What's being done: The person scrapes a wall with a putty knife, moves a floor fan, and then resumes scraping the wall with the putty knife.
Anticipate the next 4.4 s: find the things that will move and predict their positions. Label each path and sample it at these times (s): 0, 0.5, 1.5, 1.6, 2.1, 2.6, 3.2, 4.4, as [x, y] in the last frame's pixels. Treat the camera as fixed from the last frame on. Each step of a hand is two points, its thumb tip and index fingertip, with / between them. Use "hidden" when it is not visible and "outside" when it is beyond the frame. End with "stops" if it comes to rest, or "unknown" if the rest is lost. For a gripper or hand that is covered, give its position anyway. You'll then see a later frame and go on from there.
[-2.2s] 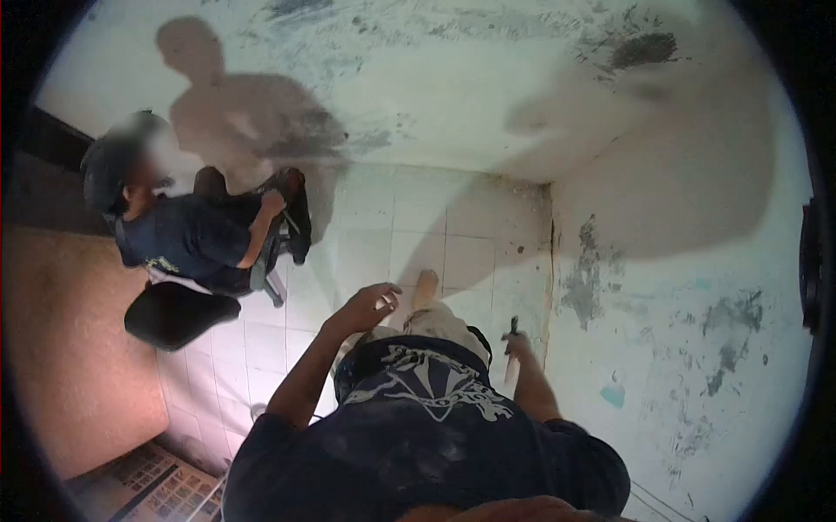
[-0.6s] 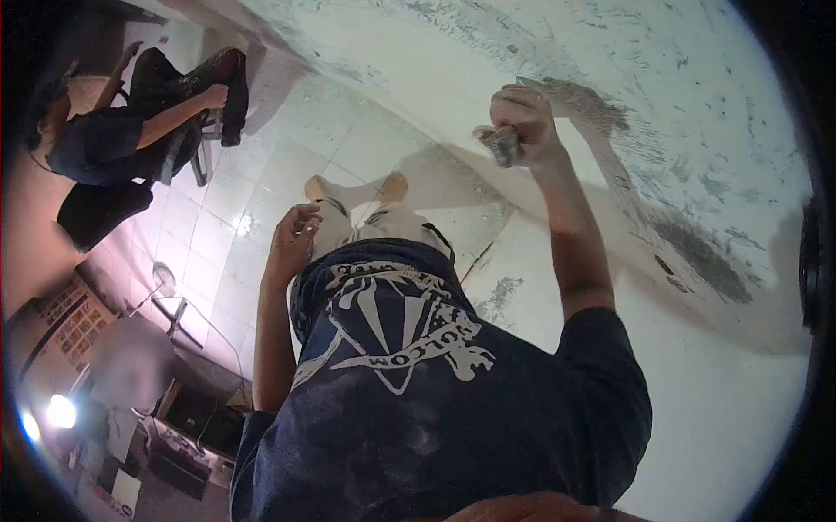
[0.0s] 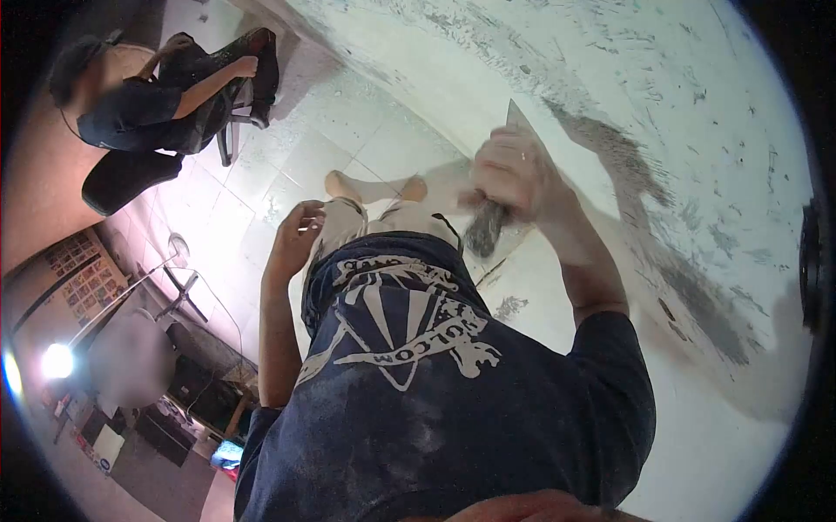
putty knife with dark handle: [503, 176] [510, 167] [470, 121] [462, 154] [472, 122] [473, 138] [460, 117] [443, 125]
left hand: [318, 218]/[320, 205] [331, 210]/[332, 194] [334, 206]/[335, 190] [334, 204]/[335, 188] [334, 203]/[334, 188] [330, 210]/[331, 196] [333, 213]/[334, 198] [322, 201]/[324, 189]
right hand: [465, 191]/[493, 176] [466, 181]/[492, 174] [428, 134]/[457, 132] [425, 145]/[454, 141] [431, 162]/[446, 152] [420, 159]/[455, 158] [422, 145]/[433, 138] [421, 133]/[420, 126]

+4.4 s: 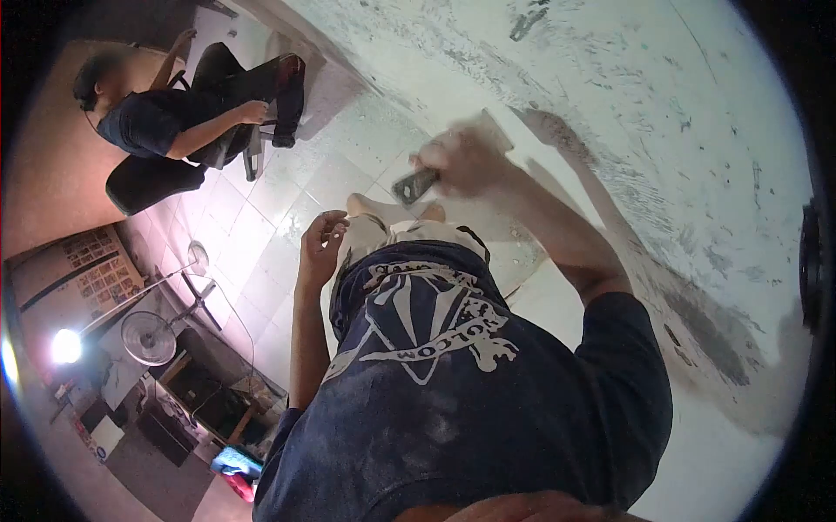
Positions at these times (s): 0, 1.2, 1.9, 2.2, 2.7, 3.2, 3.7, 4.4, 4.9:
putty knife with dark handle: [456, 158] [437, 110] [437, 105] [421, 121] [426, 137] [428, 155] [445, 190] [433, 193] [400, 190]
left hand: [340, 225]/[344, 213] [333, 230]/[336, 218] [330, 228]/[334, 217] [326, 225]/[330, 214] [332, 228]/[336, 217] [332, 226]/[335, 213] [330, 218]/[332, 209] [250, 286]/[240, 274] [250, 330]/[238, 330]
right hand: [435, 165]/[434, 158] [416, 132]/[416, 126] [422, 120]/[412, 115] [412, 130]/[404, 125] [413, 140]/[403, 135] [418, 159]/[418, 153] [429, 186]/[445, 188] [410, 191]/[437, 195] [384, 195]/[407, 191]

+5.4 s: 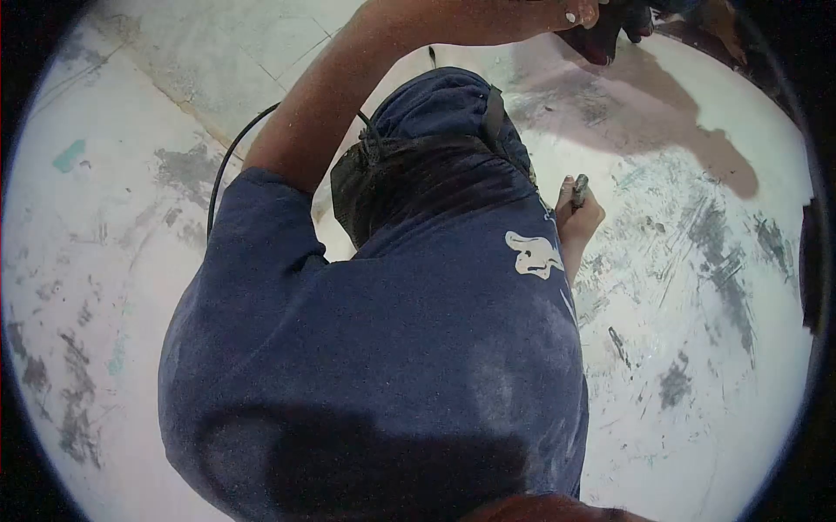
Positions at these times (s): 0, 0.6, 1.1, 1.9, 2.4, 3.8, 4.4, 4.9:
putty knife with dark handle: [579, 197] [575, 184] [541, 206] [369, 237] [388, 229] [367, 207] [362, 204] [349, 196]
left hand: [590, 12]/[605, 2] [611, 12]/[629, 5] [639, 101]/[655, 97] [616, 117]/[624, 120] [653, 85]/[656, 93] [582, 24]/[586, 32] [568, 5]/[574, 15] [559, 10]/[564, 19]
right hand: [571, 178]/[572, 193] [567, 174]/[571, 183] [540, 195]/[541, 201] [376, 225]/[367, 228] [406, 217]/[398, 218] [383, 185]/[367, 194] [377, 182]/[362, 190] [363, 176]/[348, 183]

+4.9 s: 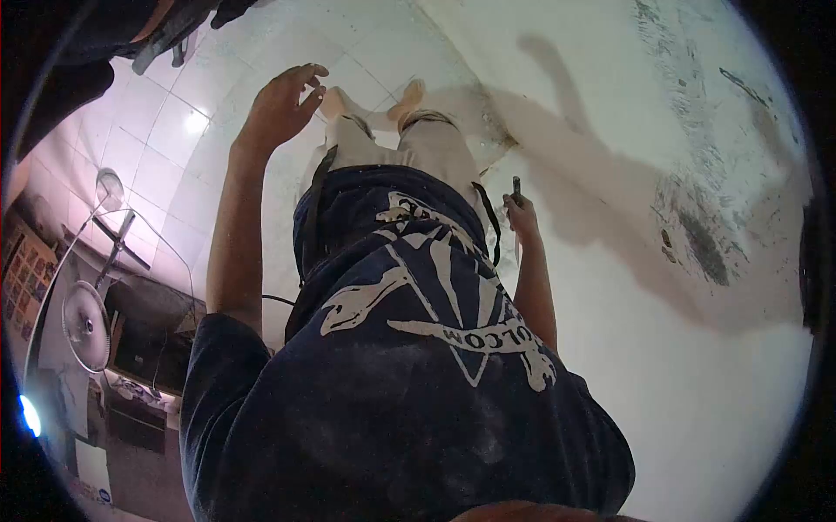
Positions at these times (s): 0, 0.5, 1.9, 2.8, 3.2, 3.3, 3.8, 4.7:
putty knife with dark handle: [517, 209] [520, 202] [701, 89] [680, 67] [670, 45] [693, 66] [683, 42] [674, 21]
left hand: [320, 89]/[325, 73] [326, 86]/[331, 70] [469, 102]/[471, 86] [481, 115]/[477, 99] [482, 109]/[474, 93] [476, 107]/[467, 90] [453, 108]/[441, 91] [471, 108]/[463, 92]
right hand: [505, 194]/[508, 204] [504, 191]/[509, 202] [704, 78]/[696, 68] [670, 58]/[668, 63] [676, 49]/[675, 48] [667, 48]/[662, 40] [664, 19]/[650, 14] outside

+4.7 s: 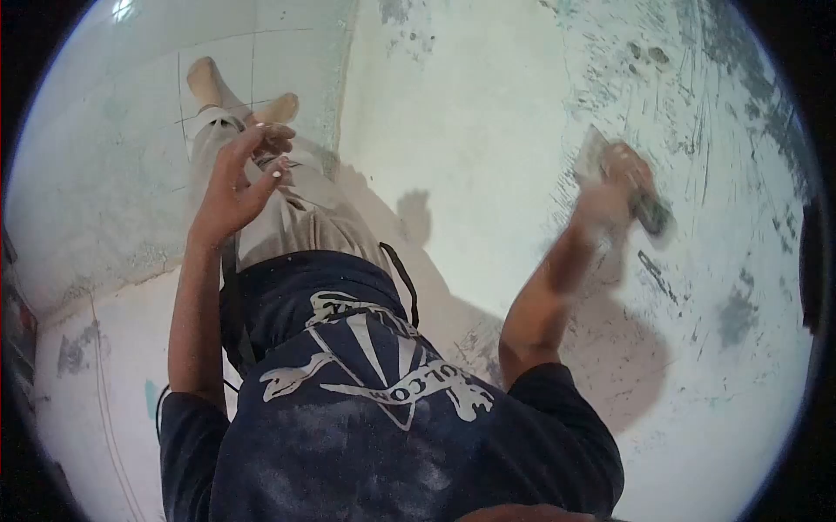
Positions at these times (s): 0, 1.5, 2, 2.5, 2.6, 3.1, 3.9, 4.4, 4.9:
putty knife with dark handle: [619, 181] [581, 122] [600, 117] [580, 72] [583, 98] [587, 124] [601, 127] [602, 122] [598, 146]
left hand: [284, 159]/[288, 132] [290, 33]/[313, 25] [288, 37]/[311, 28] [281, 43]/[301, 35] [284, 41]/[302, 35] [304, 62]/[319, 58] [309, 83]/[323, 77] [313, 83]/[328, 76] [312, 75]/[324, 69]
right hand: [599, 141]/[593, 139] [579, 108]/[575, 136] [609, 123]/[593, 132] [589, 92]/[575, 90] [588, 106]/[576, 101] [599, 113]/[583, 127] [640, 159]/[660, 153] [642, 245]/[642, 147] [626, 214]/[619, 153]

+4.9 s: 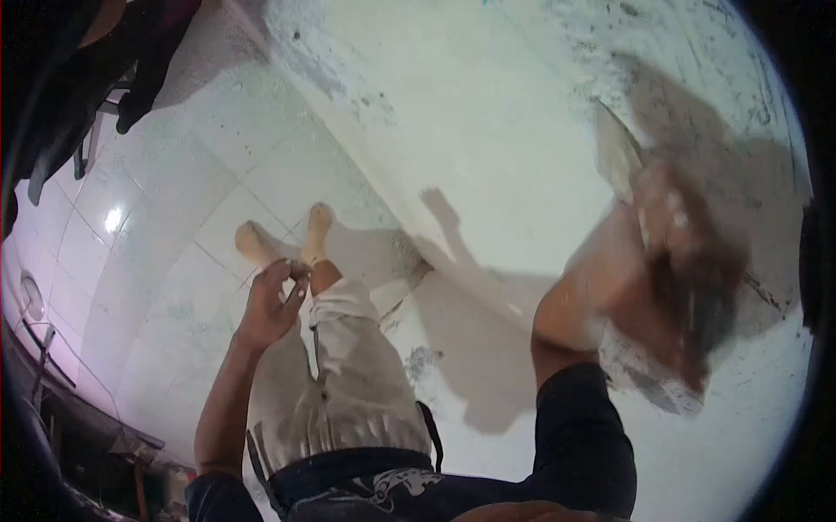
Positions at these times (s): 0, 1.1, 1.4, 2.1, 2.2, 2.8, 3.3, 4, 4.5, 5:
putty knife with dark handle: [660, 219] [633, 197] [644, 195] [625, 161] [630, 188] [602, 109] [506, 14] outside outside outside
left hand: [299, 283]/[304, 269] [291, 273]/[297, 260] [281, 271]/[287, 255] [269, 269]/[276, 252] [264, 268]/[270, 250] [255, 266]/[259, 252] [236, 266]/[242, 246] [228, 263]/[232, 245] [210, 244]/[213, 222] [210, 255]/[211, 236]
right hand: [711, 340]/[695, 226] [700, 389]/[701, 235] [715, 280]/[665, 140] [688, 350]/[648, 165] [681, 382]/[652, 191] [641, 130]/[547, 41] [613, 126]/outside outside unknown

